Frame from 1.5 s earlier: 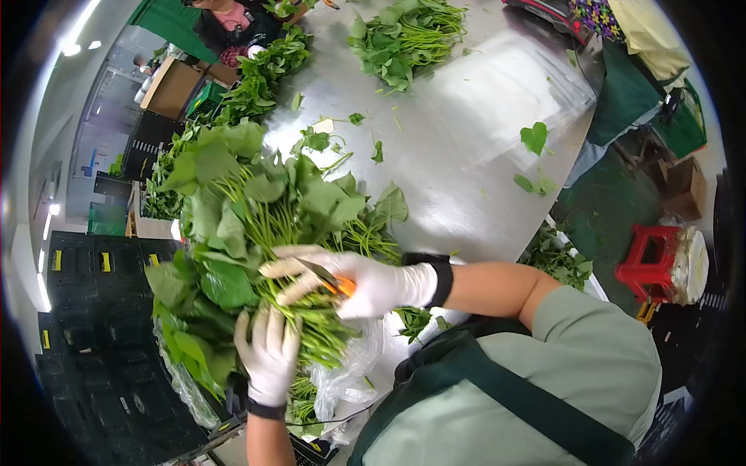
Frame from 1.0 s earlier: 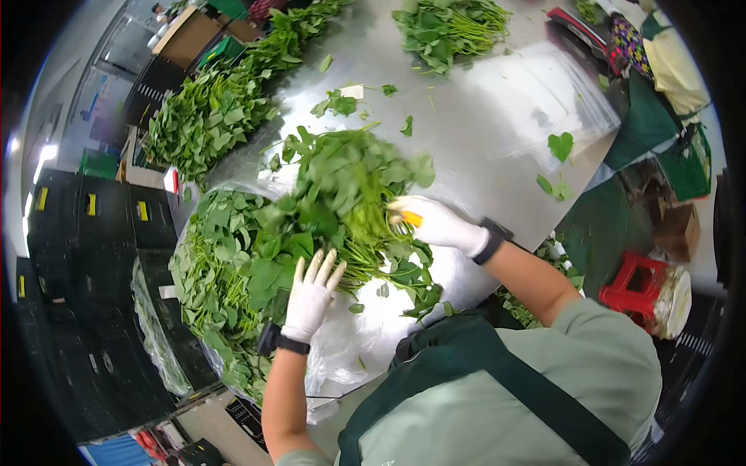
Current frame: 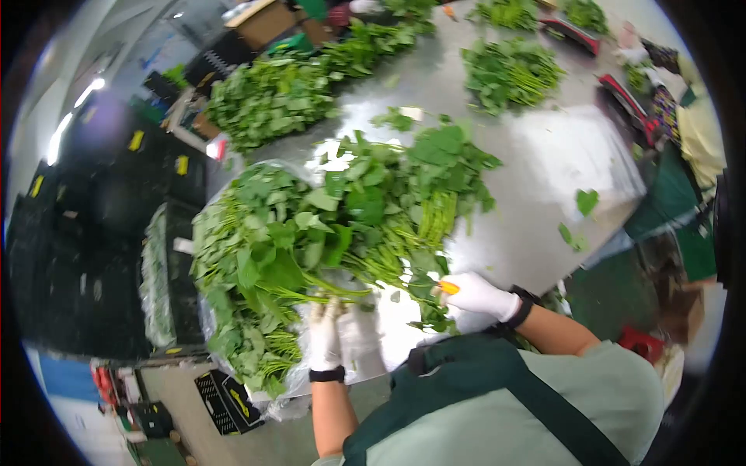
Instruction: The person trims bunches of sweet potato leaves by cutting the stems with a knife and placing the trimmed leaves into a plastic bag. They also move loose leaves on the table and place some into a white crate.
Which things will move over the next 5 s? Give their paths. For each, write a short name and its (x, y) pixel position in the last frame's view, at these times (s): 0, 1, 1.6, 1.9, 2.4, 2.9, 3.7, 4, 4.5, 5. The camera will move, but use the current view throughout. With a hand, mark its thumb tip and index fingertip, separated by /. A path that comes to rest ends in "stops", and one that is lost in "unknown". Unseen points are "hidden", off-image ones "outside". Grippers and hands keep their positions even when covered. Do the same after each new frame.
orange-handled cutting shears: (444, 287) (442, 224) (459, 265) (397, 272) (395, 304) (448, 285) (436, 293) (427, 299) (453, 271) (468, 244)
small aligned bunch of sweet potato leaves: (286, 277) (301, 322) (318, 320) (312, 317) (322, 291) (338, 295) (360, 281) (345, 291) (338, 294) (314, 292)
left hand: (334, 299)/(332, 290) (353, 311)/(351, 295) (356, 315)/(352, 304) (368, 329)/(358, 312) (367, 303)/(376, 298) (393, 291)/(392, 283) (412, 303)/(406, 293) (395, 302)/(405, 300) (393, 300)/(398, 297) (361, 311)/(370, 309)
right hand: (444, 298)/(435, 288) (435, 228)/(436, 210) (458, 271)/(452, 266) (405, 273)/(402, 268) (396, 306)/(385, 294) (445, 292)/(440, 282) (430, 303)/(437, 296) (422, 311)/(422, 301) (447, 279)/(450, 275) (465, 249)/(466, 247)

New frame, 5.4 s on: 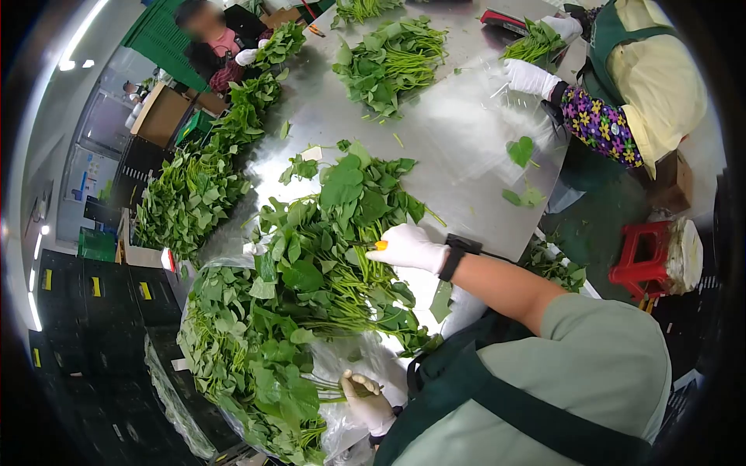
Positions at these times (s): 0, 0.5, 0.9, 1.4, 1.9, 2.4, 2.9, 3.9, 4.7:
orange-handled cutting shears: (379, 245) (428, 218) (420, 256) (419, 280) (396, 218) (410, 293) (431, 298) (394, 357) (395, 304)
small aligned bunch of sweet potato leaves: (294, 388) (293, 387) (290, 392) (297, 376) (298, 372) (307, 351) (305, 358) (312, 368) (258, 411)
left hand: (342, 381)/(348, 374) (342, 380)/(348, 372) (335, 377)/(343, 369) (348, 365)/(355, 357) (349, 365)/(357, 359) (358, 334)/(363, 323) (366, 330)/(362, 326) (361, 371)/(354, 356) (311, 421)/(302, 422)
right hand: (373, 257)/(394, 251) (410, 234)/(424, 224) (405, 271)/(413, 272) (411, 291)/(426, 280) (398, 225)/(398, 219) (398, 300)/(391, 289) (429, 308)/(422, 290) (393, 366)/(403, 351) (386, 322)/(397, 315)

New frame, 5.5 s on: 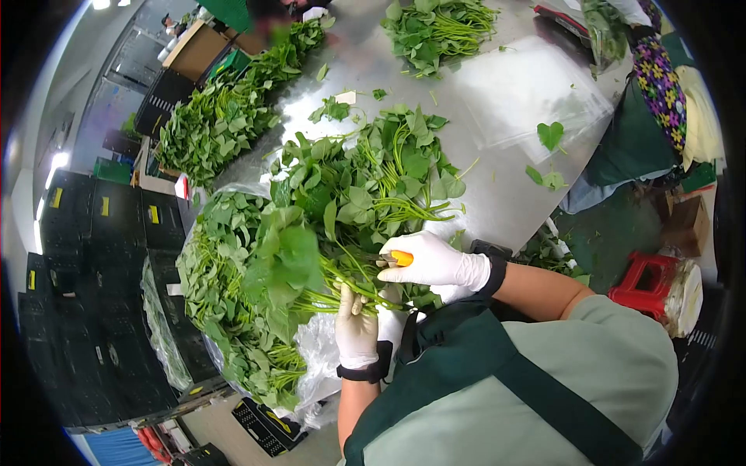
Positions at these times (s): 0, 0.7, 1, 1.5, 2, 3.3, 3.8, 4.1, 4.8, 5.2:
orange-handled cutting shears: (395, 259) (403, 257) (410, 245) (400, 265) (399, 281) (392, 268) (374, 280) (371, 271) (382, 263) (379, 267)
small aligned bunch of sweet potato leaves: (294, 289) (302, 277) (299, 275) (307, 257) (317, 262) (259, 311) (282, 294) (298, 268) (327, 240) (328, 237)
left hand: (341, 287)/(346, 279) (341, 272)/(347, 266) (350, 269)/(349, 260) (365, 272)/(363, 258) (363, 287)/(366, 287) (312, 302)/(312, 295) (350, 302)/(345, 290) (363, 302)/(353, 285) (356, 293)/(357, 283) (356, 291)/(360, 281)
right hand: (383, 282)/(385, 264) (389, 271)/(406, 264) (392, 261)/(399, 258) (401, 274)/(402, 265) (409, 288)/(407, 281) (387, 281)/(387, 266) (372, 293)/(384, 285) (367, 292)/(364, 273) (384, 278)/(369, 263) (380, 283)/(380, 268)

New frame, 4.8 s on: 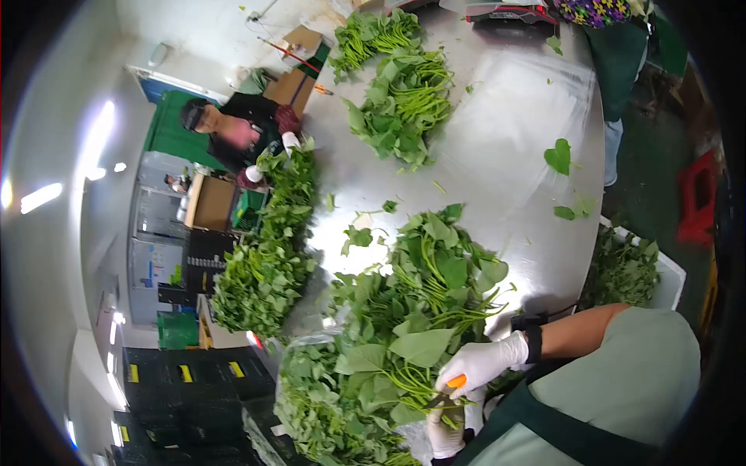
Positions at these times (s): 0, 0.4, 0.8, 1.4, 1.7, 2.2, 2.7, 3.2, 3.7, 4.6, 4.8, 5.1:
orange-handled cutting shears: (451, 386) (449, 391) (464, 387) (434, 418) (421, 418) (427, 411) (451, 420) (469, 389) (493, 309) (457, 379) (474, 353) (472, 364)
small aligned bunch of sweet potato leaves: (399, 380) (399, 379) (381, 402) (373, 428) (374, 430) (377, 412) (397, 398) (387, 406) (400, 443) (389, 391) (379, 402) (368, 415)
left hand: (441, 407)/(440, 397) (440, 405)/(441, 394) (420, 409)/(421, 396) (425, 413)/(416, 406) (441, 414)/(423, 405) (442, 403)/(433, 395) (449, 397)/(445, 393) (407, 421)/(414, 407) (432, 435)/(434, 433) (433, 388)/(434, 377) (414, 394)/(417, 384) (417, 401)/(417, 392)
right hand: (457, 398)/(440, 389) (454, 405)/(451, 390) (467, 402)/(465, 387) (432, 426)/(417, 417) (423, 413)/(415, 402) (433, 410)/(427, 400) (454, 418)/(452, 414) (467, 401)/(466, 389) (496, 316)/(496, 305) (463, 382)/(455, 375) (472, 368)/(466, 360) (475, 371)/(473, 364)

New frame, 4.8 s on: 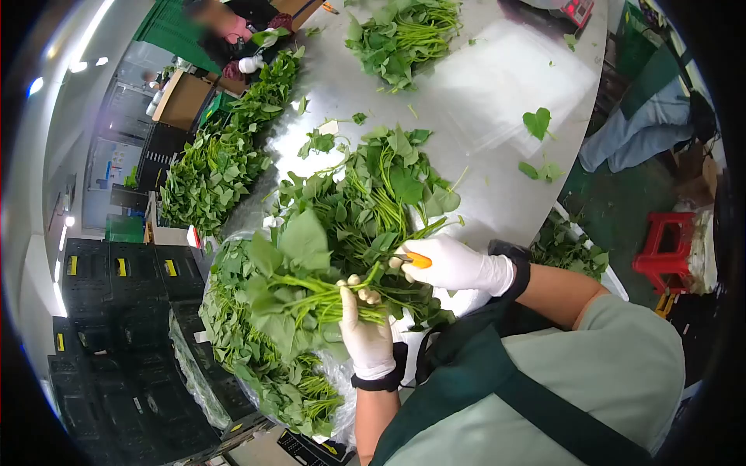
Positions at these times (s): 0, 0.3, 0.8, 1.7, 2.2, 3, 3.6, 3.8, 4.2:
orange-handled cutting shears: (413, 259) (407, 276) (370, 312) (394, 305) (471, 227) (445, 170) (387, 232) (379, 238) (366, 263)
small aligned bunch of sweet potato leaves: (303, 291) (290, 302) (304, 291) (342, 277) (313, 318) (299, 333) (305, 275) (309, 268) (309, 266)
left hand: (341, 290)/(347, 280) (344, 297)/(346, 288) (378, 304)/(370, 287) (400, 303)/(398, 297) (348, 335)/(346, 329) (338, 342)/(343, 340) (363, 266)/(369, 245) (359, 269)/(357, 255) (374, 272)/(357, 260)
right hand: (408, 274)/(403, 265) (409, 285)/(408, 277) (370, 314)/(339, 300) (400, 299)/(393, 291) (471, 234)/(477, 226) (429, 186)/(426, 189) (369, 252)/(371, 251) (373, 253)/(379, 238) (366, 268)/(358, 252)

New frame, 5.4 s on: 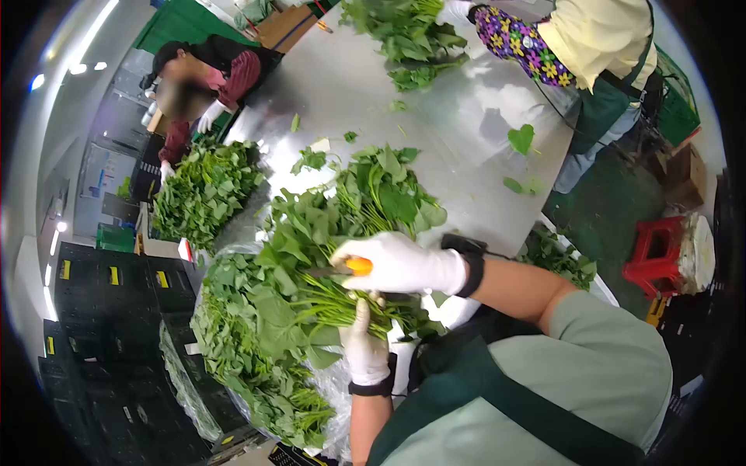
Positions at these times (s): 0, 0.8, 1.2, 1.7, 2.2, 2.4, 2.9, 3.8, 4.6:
orange-handled cutting shears: (350, 268) (373, 316) (382, 310) (390, 302) (405, 249) (393, 238) (415, 228) (401, 302) (414, 208)
small aligned bunch of sweet potato leaves: (305, 297) (303, 308) (311, 309) (310, 321) (287, 342) (296, 341) (308, 327) (287, 329) (308, 334)
left hand: (364, 301)/(354, 291) (360, 313)/(348, 301) (346, 315)/(351, 304) (330, 315)/(335, 304) (324, 341)/(331, 342) (329, 339)/(337, 347) (337, 324)/(346, 320) (352, 318)/(349, 315) (343, 337)/(353, 338)
right hand: (348, 280)/(343, 261) (376, 316)/(379, 303) (387, 314)/(387, 302) (380, 311)/(378, 295) (395, 258)/(409, 256) (388, 246)/(398, 245) (396, 237)/(397, 233) (409, 307)/(401, 295) (410, 218)/(421, 224)

